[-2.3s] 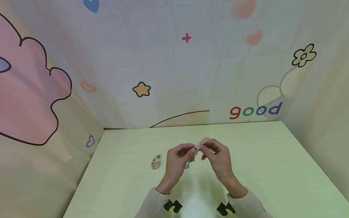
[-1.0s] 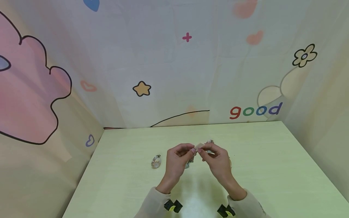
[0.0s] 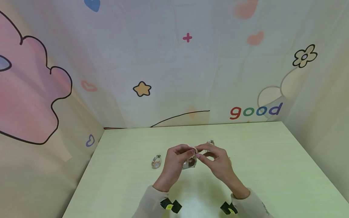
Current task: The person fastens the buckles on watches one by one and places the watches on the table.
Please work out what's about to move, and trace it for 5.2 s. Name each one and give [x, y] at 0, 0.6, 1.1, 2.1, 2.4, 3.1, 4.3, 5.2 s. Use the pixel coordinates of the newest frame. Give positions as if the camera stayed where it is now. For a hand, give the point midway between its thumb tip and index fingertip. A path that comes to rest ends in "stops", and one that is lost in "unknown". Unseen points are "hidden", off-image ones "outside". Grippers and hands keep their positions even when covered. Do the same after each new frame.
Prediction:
right hand: [196, 149] [198, 148] [198, 147] [199, 148] [199, 149] [199, 148] [202, 142] [198, 146]

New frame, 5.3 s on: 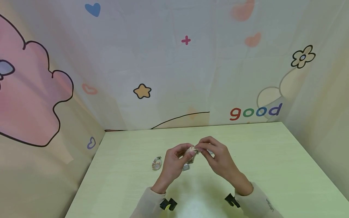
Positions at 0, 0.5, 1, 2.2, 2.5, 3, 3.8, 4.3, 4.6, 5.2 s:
white-strap wristwatch: [193, 154] [192, 153] [193, 153] [194, 154] [194, 155] [195, 156] [190, 149] [184, 143] [180, 141] [180, 142]
left hand: [195, 147] [194, 146] [196, 146] [194, 146] [193, 148] [191, 148] [187, 142] [180, 138] [177, 136] [177, 138]
right hand: [197, 147] [197, 145] [197, 147] [199, 147] [199, 148] [199, 149] [194, 143] [189, 137] [185, 135] [185, 136]

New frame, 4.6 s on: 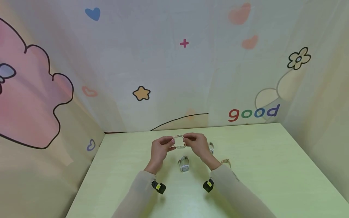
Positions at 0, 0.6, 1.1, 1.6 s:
left hand: [176, 138] [176, 139] [177, 142] [178, 145]

